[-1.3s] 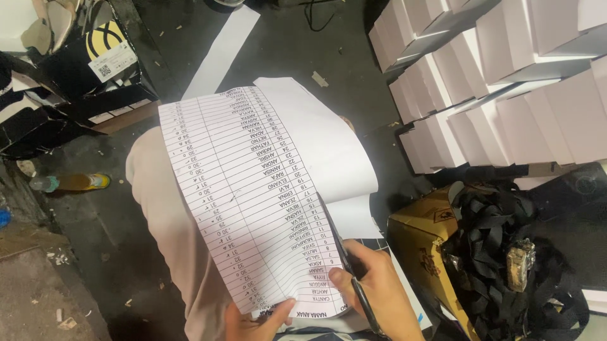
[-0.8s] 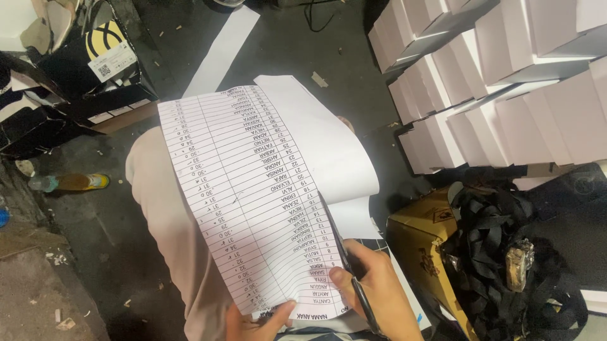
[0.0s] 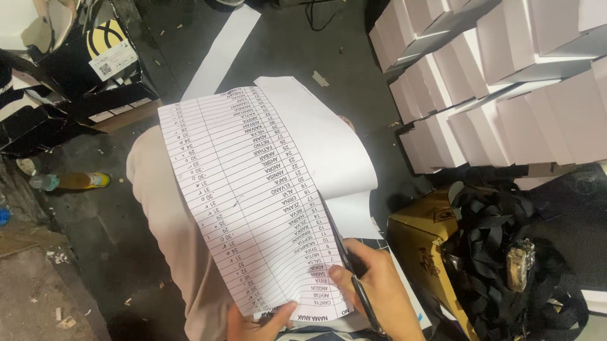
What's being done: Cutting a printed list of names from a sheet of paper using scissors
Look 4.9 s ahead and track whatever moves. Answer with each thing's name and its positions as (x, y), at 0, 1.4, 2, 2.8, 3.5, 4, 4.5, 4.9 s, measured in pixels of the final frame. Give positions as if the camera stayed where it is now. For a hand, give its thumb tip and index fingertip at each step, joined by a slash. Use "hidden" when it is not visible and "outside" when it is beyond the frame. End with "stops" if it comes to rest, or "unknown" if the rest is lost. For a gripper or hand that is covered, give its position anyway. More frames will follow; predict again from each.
white paper sheet with printed name list: (256, 196) (261, 202) (259, 202) (262, 204) (264, 206) (266, 208) (262, 211) (262, 213)
left hand: (294, 306)/(282, 298) (294, 312)/(283, 314) (294, 316)/(283, 317) (293, 319)/(275, 307) (295, 320)/(277, 306) (296, 320)/(276, 305) (301, 322)/(274, 292) (302, 326)/(266, 297)
right hand: (325, 263)/(330, 271) (329, 265)/(331, 263) (327, 263)/(331, 266) (326, 261)/(330, 263) (324, 259)/(328, 263) (326, 257)/(324, 258) stops

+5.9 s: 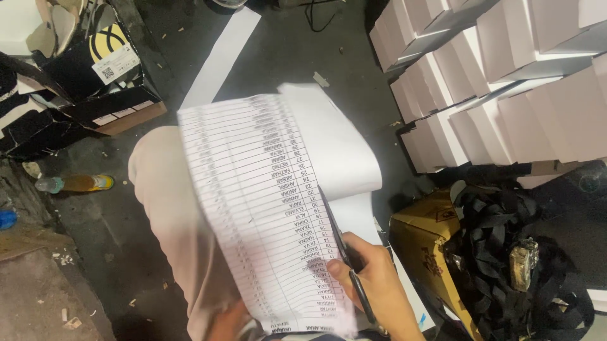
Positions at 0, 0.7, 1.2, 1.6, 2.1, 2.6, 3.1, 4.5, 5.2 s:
white paper sheet with printed name list: hidden (263, 209) (257, 210) (262, 217) (262, 218) (260, 219) (263, 224) (272, 233) (275, 236)

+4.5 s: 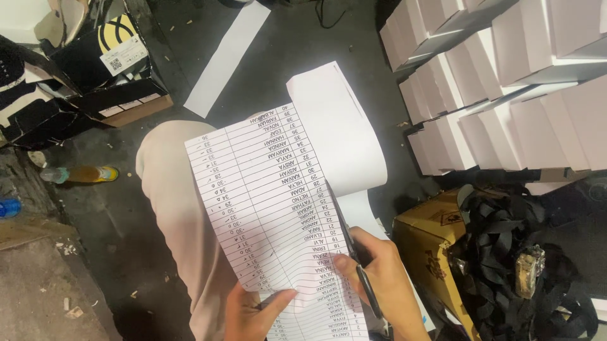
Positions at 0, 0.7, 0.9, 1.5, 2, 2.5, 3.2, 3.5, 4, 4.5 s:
white paper sheet with printed name list: (277, 231) (279, 235) (278, 235) (281, 239) (283, 241) (284, 242) (284, 245) stops
black scissors: (355, 256) (355, 254) (354, 254) (354, 252) (355, 251) (355, 249) (354, 246) (354, 246) (355, 243) (357, 240)
left hand: (294, 293)/(286, 272) (297, 295)/(287, 271) (298, 296)/(288, 273) (300, 298)/(288, 269) (301, 301)/(291, 275) (302, 302)/(288, 272) (303, 305)/(291, 277) (302, 305)/(293, 281) (303, 306)/(294, 285) (303, 307)/(296, 290)
right hand: (330, 254)/(328, 254) (329, 252)/(330, 251) (329, 253)/(327, 245) (331, 249)/(328, 246) (331, 248)/(326, 240) (332, 246)/(330, 245) (332, 241)/(326, 242) (330, 242)/(325, 237) (329, 239)/(327, 235) (330, 236)/(327, 231)

